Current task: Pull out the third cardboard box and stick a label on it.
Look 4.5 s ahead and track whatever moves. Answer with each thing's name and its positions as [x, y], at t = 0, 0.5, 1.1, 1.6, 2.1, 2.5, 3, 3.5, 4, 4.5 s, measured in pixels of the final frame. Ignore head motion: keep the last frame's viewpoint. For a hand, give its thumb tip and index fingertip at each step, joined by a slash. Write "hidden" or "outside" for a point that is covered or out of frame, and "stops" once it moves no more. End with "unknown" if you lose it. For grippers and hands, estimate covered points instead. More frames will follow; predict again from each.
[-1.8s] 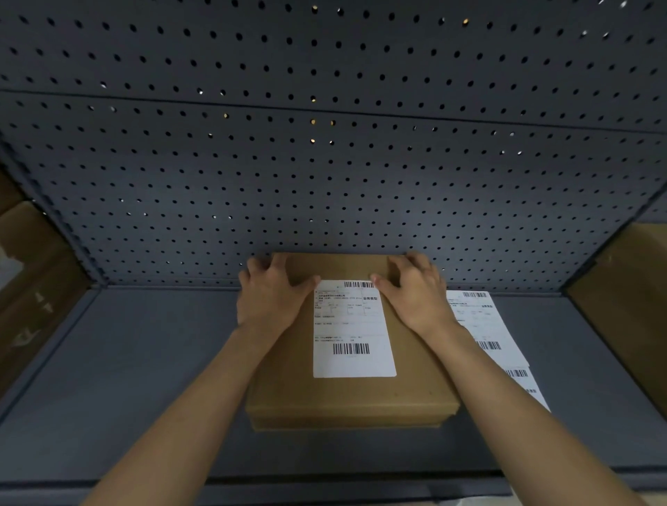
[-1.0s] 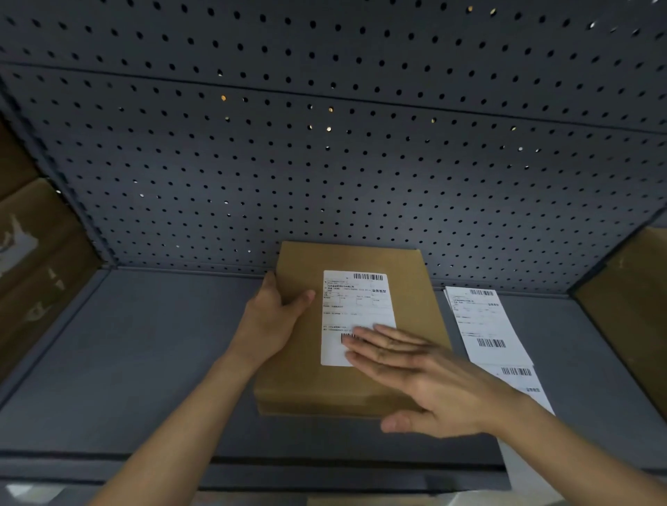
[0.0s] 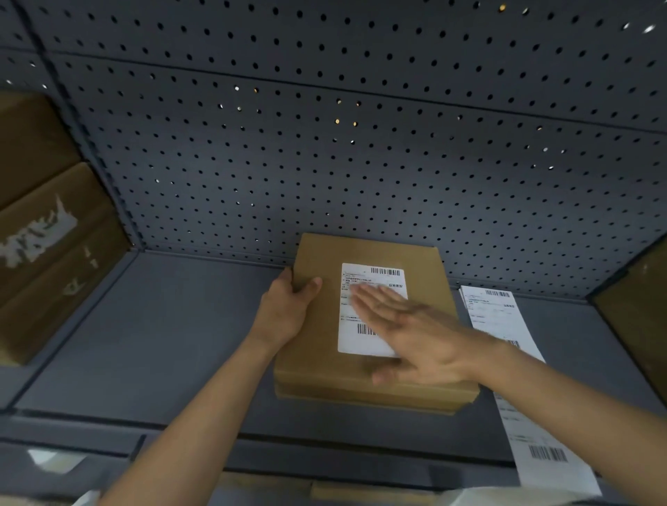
brown cardboard box with shipping label: [373, 318] [373, 318] [373, 318] [373, 318] [373, 318] [373, 318] [373, 318] [373, 318] [372, 324] [403, 376]
left hand: [318, 272]/[313, 271] [316, 273]/[317, 272] [312, 273]/[317, 269] [312, 274]/[317, 270] [313, 273]/[318, 269] [312, 272]/[316, 268] [314, 272]/[317, 270] [302, 276]/[277, 262] [304, 341]/[311, 323] [317, 402]/[320, 368]
right hand: [365, 378]/[354, 292] [348, 406]/[333, 310] [329, 379]/[324, 283] [331, 404]/[318, 303] [330, 332]/[339, 262] [357, 408]/[355, 310] [354, 310]/[376, 255] [440, 314]/[453, 295] [441, 344]/[435, 328] [493, 402]/[489, 367]

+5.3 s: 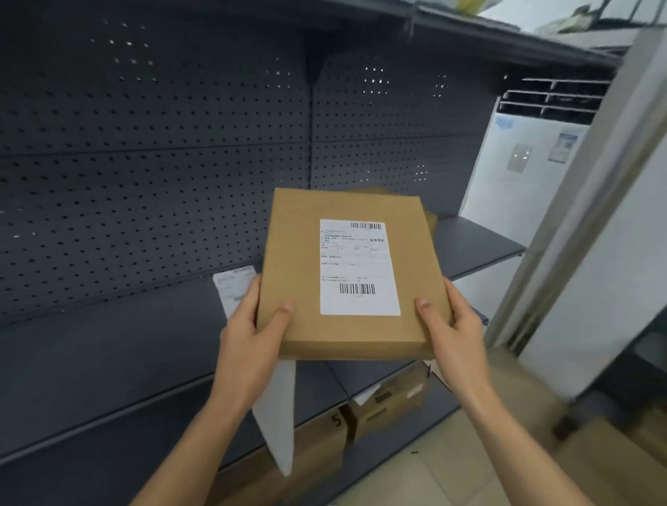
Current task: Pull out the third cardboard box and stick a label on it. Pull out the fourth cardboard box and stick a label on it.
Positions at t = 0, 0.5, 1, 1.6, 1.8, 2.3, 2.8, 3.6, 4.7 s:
brown cardboard box with shipping label: [354, 273] [438, 226] [396, 182] [375, 189] [370, 195] [364, 201] [355, 194] stops
left hand: [286, 300]/[275, 263] [405, 240]/[395, 216] [377, 187]/[359, 173] [374, 183]/[366, 174] [370, 188]/[367, 180] [367, 187]/[369, 189] [361, 181]/[340, 181] outside unknown
right hand: [421, 296]/[425, 271] [506, 237]/[504, 219] [449, 178]/[444, 170] [424, 173]/[417, 166] [421, 176]/[418, 169] [416, 174]/[415, 169] [420, 164]/[413, 153] [168, 392]/[137, 383] unknown

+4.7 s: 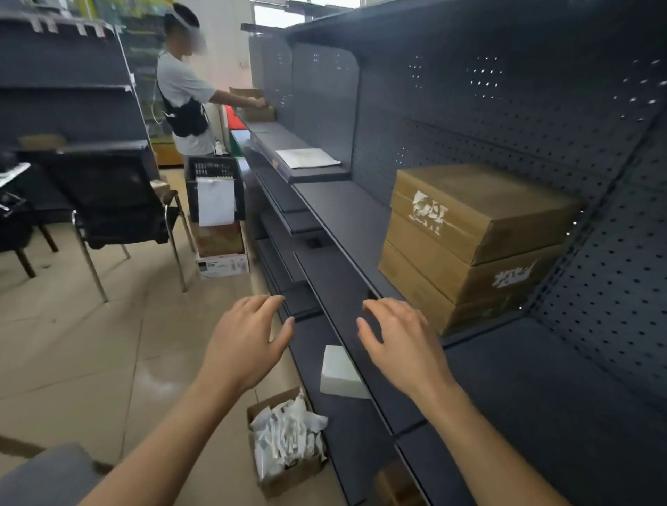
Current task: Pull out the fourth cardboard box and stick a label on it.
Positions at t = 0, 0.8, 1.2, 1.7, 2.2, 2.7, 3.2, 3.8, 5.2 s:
brown cardboard box with torn sticker residue: [482, 209] [482, 209] [470, 208] [477, 210] [564, 254] outside outside outside outside
left hand: [292, 317]/[282, 300] [401, 166]/[402, 176] [420, 169]/[422, 176] [420, 171]/[425, 186] [489, 197]/[496, 205] outside outside outside unknown
right hand: [361, 319]/[364, 303] [490, 212]/[541, 229] [498, 206]/[526, 210] [518, 223]/[530, 213] [642, 286]/[649, 279] outside outside outside unknown

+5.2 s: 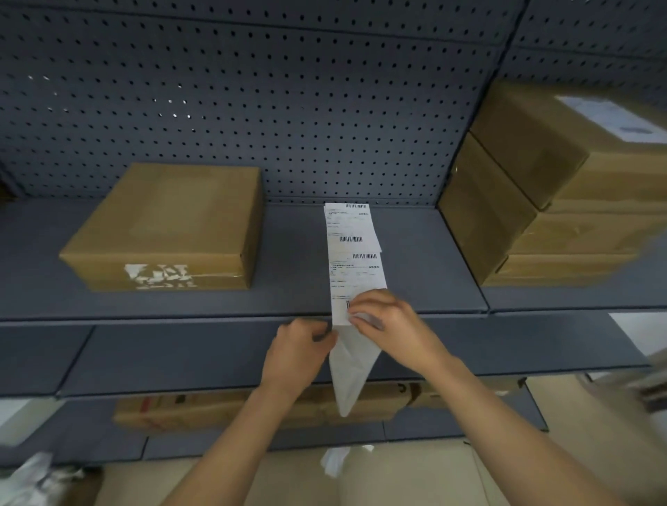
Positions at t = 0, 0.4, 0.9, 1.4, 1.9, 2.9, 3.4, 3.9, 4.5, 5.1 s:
white shipping label: [357, 282] [360, 278] [358, 270] [358, 265] [369, 256] [391, 210] [398, 183] [331, 170] [186, 186] [168, 182]
strip of shipping labels on backing paper: [354, 308] [356, 310] [351, 307] [359, 300] [364, 300] [350, 284] [348, 295] [357, 271] stops
left hand: [338, 330]/[329, 347] [339, 323]/[346, 327] [349, 303]/[356, 303] [350, 297]/[360, 295] [340, 293]/[343, 297] [310, 326]/[307, 334] [309, 335]/[310, 343] [288, 269]/[298, 278] [161, 199]/[175, 202] [134, 182]/[148, 179]
right hand: [354, 320]/[349, 310] [349, 320]/[345, 310] [357, 298]/[351, 295] [362, 286]/[357, 288] [388, 235]/[380, 239] [444, 164]/[435, 177] [455, 152]/[441, 157] [356, 155]/[346, 158] [156, 253]/[167, 238] [214, 175]/[206, 184]

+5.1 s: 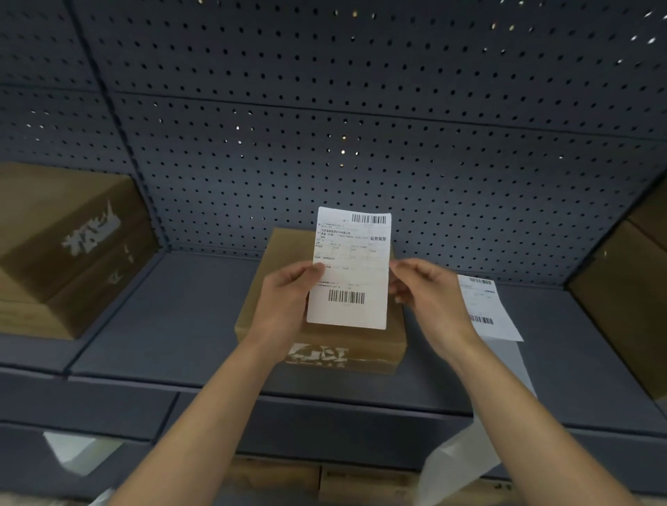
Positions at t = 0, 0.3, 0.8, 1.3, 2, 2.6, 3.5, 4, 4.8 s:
white shipping label: [350, 268] [350, 259] [325, 251] [314, 253] [314, 257] [315, 258] [318, 269] stops
left hand: [320, 267]/[335, 266] [318, 263]/[332, 263] [309, 264]/[317, 264] [307, 276]/[311, 250] [311, 299]/[306, 235] [308, 293]/[301, 240] [308, 263]/[287, 240] [304, 242]/[287, 228] [285, 260]/[280, 261]
right hand: [393, 264]/[383, 272] [377, 259]/[371, 263] [359, 259]/[357, 263] [342, 275]/[351, 267] [345, 287]/[350, 273] [341, 289]/[351, 262] [343, 265]/[361, 249] [353, 243]/[367, 246] [321, 309]/[314, 274]

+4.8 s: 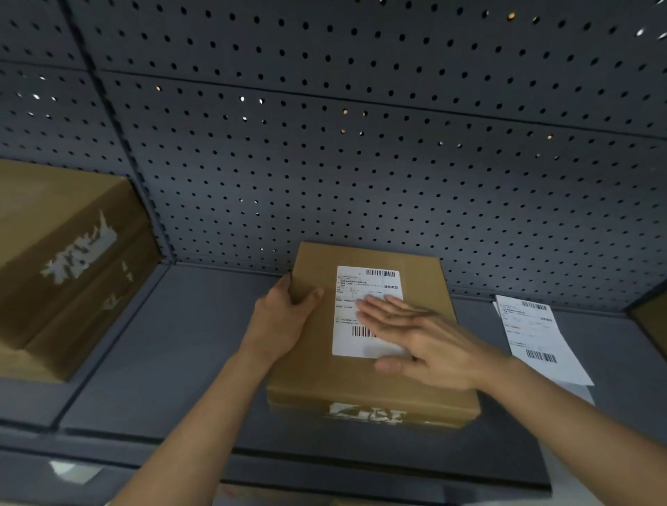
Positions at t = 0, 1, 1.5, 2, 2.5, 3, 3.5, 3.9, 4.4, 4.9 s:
brown cardboard box with torn sticker residue: [370, 332] [370, 332] [370, 332] [370, 332] [370, 332] [369, 332] [393, 334] [496, 372] outside outside
white shipping label: [368, 311] [368, 311] [368, 311] [368, 311] [368, 311] [376, 319] [402, 326] [557, 394] outside hidden
left hand: [320, 287]/[311, 285] [319, 283]/[308, 284] [311, 282]/[313, 278] [311, 283]/[312, 281] [305, 285]/[303, 280] [296, 346]/[304, 321] [311, 353]/[313, 315] [403, 392]/[395, 331] outside outside
right hand: [374, 362]/[357, 308] [353, 436]/[346, 331] [330, 319]/[333, 265] [318, 413]/[319, 311] [320, 403]/[332, 311] [447, 353]/[441, 336] [480, 376]/[477, 348] [632, 466]/[661, 423] outside unknown

